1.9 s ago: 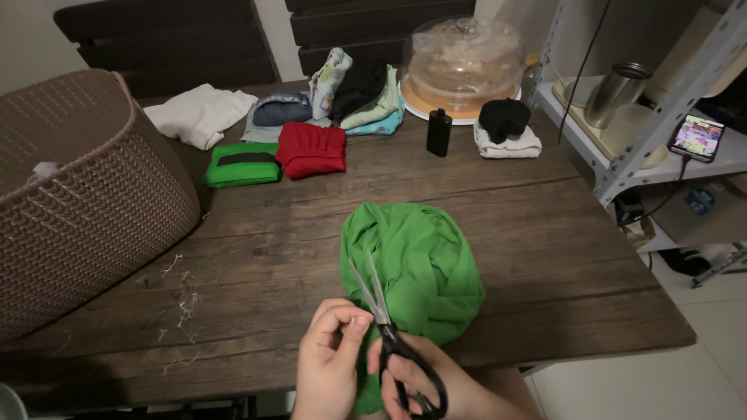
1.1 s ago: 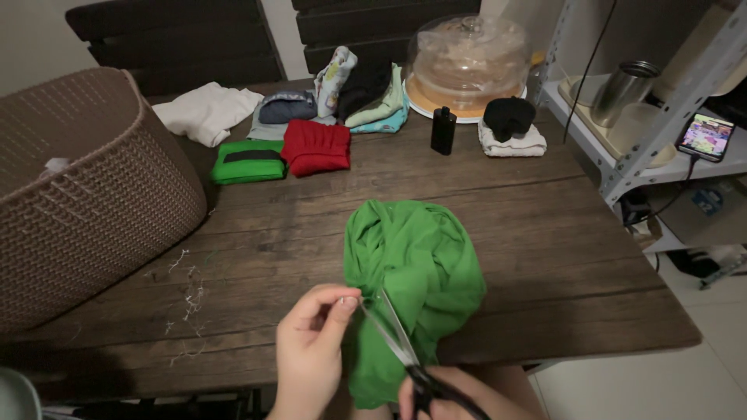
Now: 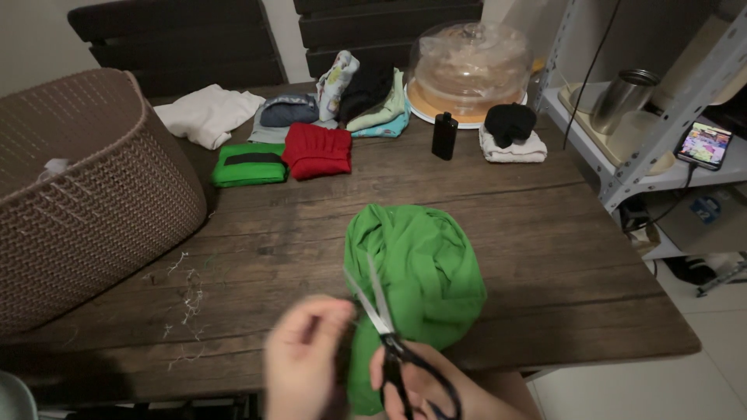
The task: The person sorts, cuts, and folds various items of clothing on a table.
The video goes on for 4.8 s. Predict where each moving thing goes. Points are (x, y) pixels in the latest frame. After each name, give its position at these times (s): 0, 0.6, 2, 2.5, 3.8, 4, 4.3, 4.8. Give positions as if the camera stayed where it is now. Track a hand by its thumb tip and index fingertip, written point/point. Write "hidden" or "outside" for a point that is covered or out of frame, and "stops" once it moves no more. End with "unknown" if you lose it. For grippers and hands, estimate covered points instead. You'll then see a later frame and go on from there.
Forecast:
green garment: (413, 278) (413, 278) (423, 277) (438, 278) (444, 274) (444, 268) (442, 271) (438, 265)
black-handled scissors: (390, 339) (566, 282) (566, 267) stops
left hand: (332, 309)/(337, 307) (147, 289)/(134, 278) (417, 353)/(403, 314) (435, 336)/(422, 329) (448, 290)/(437, 272) (455, 298)/(446, 280) (432, 261)/(437, 269) (420, 258)/(447, 254)
right hand: (413, 359)/(385, 378) (541, 310)/(548, 286) (464, 352)/(473, 350) (483, 342)/(497, 335) (501, 328)/(494, 276) (501, 347)/(489, 309) (492, 288)/(490, 282) (492, 271)/(467, 258)

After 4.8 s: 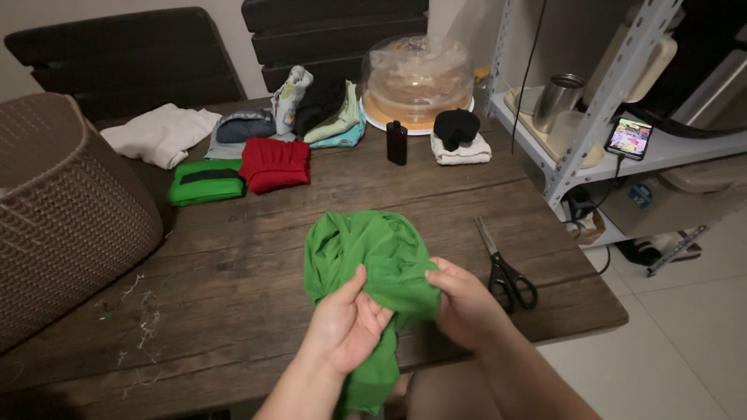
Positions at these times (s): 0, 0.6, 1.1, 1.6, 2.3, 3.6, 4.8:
green garment: (373, 271) (377, 269) (370, 271) (372, 272) (368, 290) (354, 269) (357, 271)
left hand: (360, 265)/(386, 258) (354, 270)/(377, 254) (389, 336)/(385, 321) (391, 338)/(379, 315) outside/(305, 410) (313, 339)/(310, 334) (306, 344)/(307, 337)
right hand: (427, 271)/(405, 261) (427, 282)/(431, 262) (447, 280)/(461, 275) (468, 262)/(482, 256) outside/(383, 408) (344, 341)/(365, 310) (324, 361)/(335, 309)

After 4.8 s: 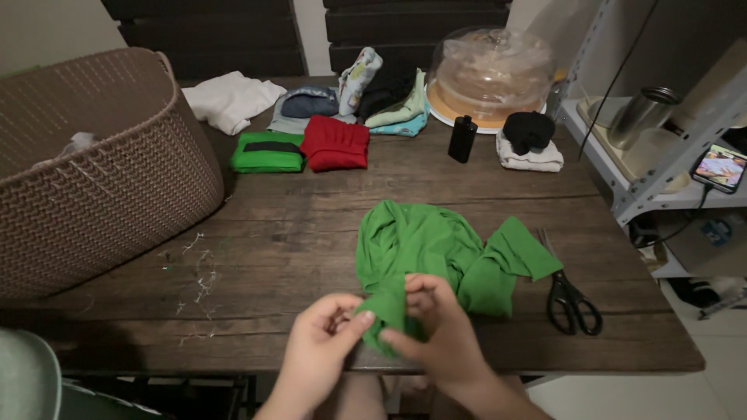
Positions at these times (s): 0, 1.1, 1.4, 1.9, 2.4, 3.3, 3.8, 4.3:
black-handled scissors: (561, 282) (561, 282) (561, 282) (561, 282) (566, 279) hidden hidden (392, 313)
left hand: (367, 319)/(368, 312) (363, 290)/(371, 282) (375, 310)/(380, 301) (398, 328)/(391, 318) (383, 290)/(381, 290) (384, 261)/(381, 255) (372, 265)/(369, 259) (373, 295)/(373, 291)
right hand: (386, 339)/(403, 290) (442, 296)/(434, 269) (427, 303)/(429, 281) (429, 305)/(433, 278) (577, 307)/(589, 293) unknown

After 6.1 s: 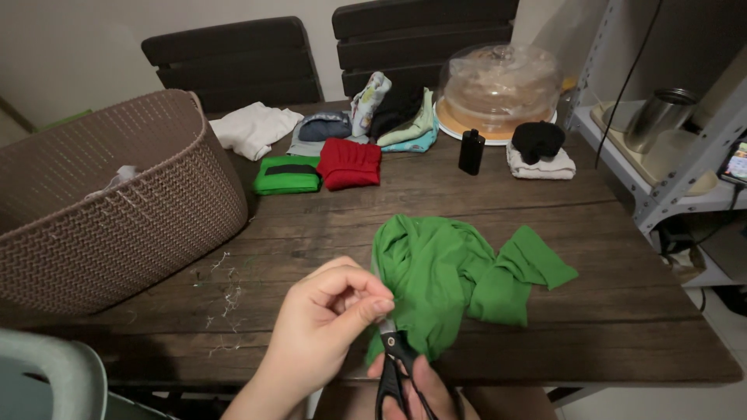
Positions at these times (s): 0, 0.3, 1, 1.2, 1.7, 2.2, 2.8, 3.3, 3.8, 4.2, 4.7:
green garment: (441, 273) (443, 275) (432, 274) (432, 273) (426, 271) (424, 270) (422, 264) (443, 285) (436, 294) (436, 294) (436, 302)
black-handled scissors: hidden hidden (445, 341) (453, 323) (441, 298) (435, 294) (432, 282) (449, 314) (464, 343) (495, 380) outside
left hand: (381, 301)/(381, 301) (237, 225)/(225, 212) (391, 397)/(385, 379) (409, 376)/(400, 356) (385, 352)/(375, 327) (382, 344)/(380, 331) (367, 328)/(362, 321) (341, 313)/(339, 308) (292, 319)/(295, 314) (311, 380)/(298, 378) outside/(346, 413)

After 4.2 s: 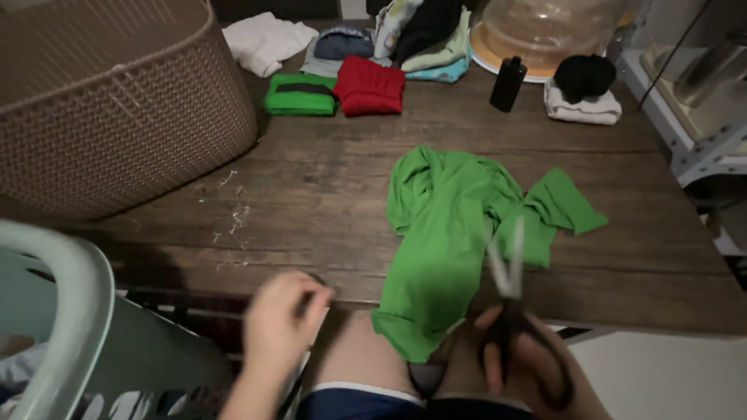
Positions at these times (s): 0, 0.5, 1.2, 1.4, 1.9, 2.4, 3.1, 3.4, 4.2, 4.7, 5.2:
black-handled scissors: (511, 306) (428, 395) (394, 370) (393, 368) (394, 367) (475, 315) (460, 309) (429, 345) (396, 380) (384, 367) (380, 365)
left hand: (326, 292)/(313, 289) (366, 332)/(360, 325) (366, 363)/(359, 356) (367, 365)/(360, 358) (363, 368)/(359, 362) (251, 270)/(231, 291) (361, 329)/(352, 325) (352, 330)/(346, 326) (350, 342)/(344, 335) (358, 354)/(352, 346) (354, 360)/(350, 354)
right hand: (525, 334)/(485, 321) outside (401, 402)/(387, 398) (399, 400)/(384, 392) (404, 400)/(388, 391) (466, 358)/(450, 322) (435, 356)/(437, 316) (441, 345)/(418, 363) (403, 407)/(394, 418) (395, 385)/(377, 398) (388, 384)/(372, 398)

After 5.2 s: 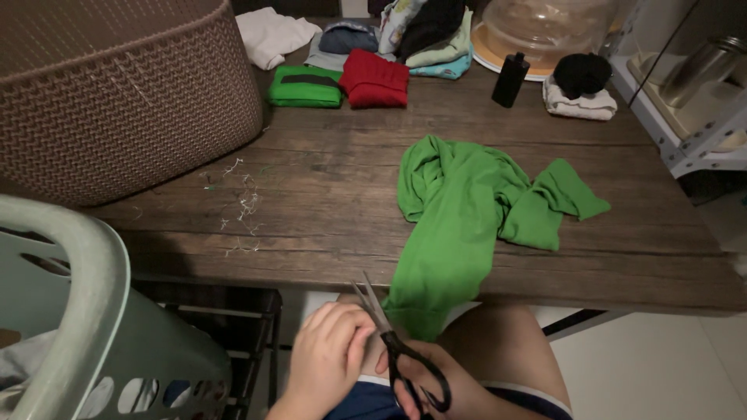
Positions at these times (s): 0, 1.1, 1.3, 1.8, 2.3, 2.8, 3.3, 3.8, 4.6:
green garment: (460, 215) (472, 213) (469, 209) (453, 174) (461, 172) (469, 168) (473, 159) stops
black-handled scissors: (390, 338) (506, 299) (511, 258) (477, 153) (450, 128) (452, 122) (456, 120) (454, 125) (457, 183)
left hand: (368, 330)/(364, 324) (416, 293)/(423, 282) (418, 247)/(425, 234) (369, 195)/(364, 175) (387, 170)/(386, 169) (392, 135)/(392, 137) (394, 181)/(406, 156) (382, 175)/(378, 169) (395, 182)/(391, 177)
right hand: (399, 355)/(383, 371) (463, 339)/(477, 300) (460, 303)/(481, 255) (429, 191)/(447, 164) (419, 156)/(424, 147) (426, 164)/(427, 143) (433, 151)/(429, 140) (430, 159)/(427, 143) (424, 218)/(436, 192)

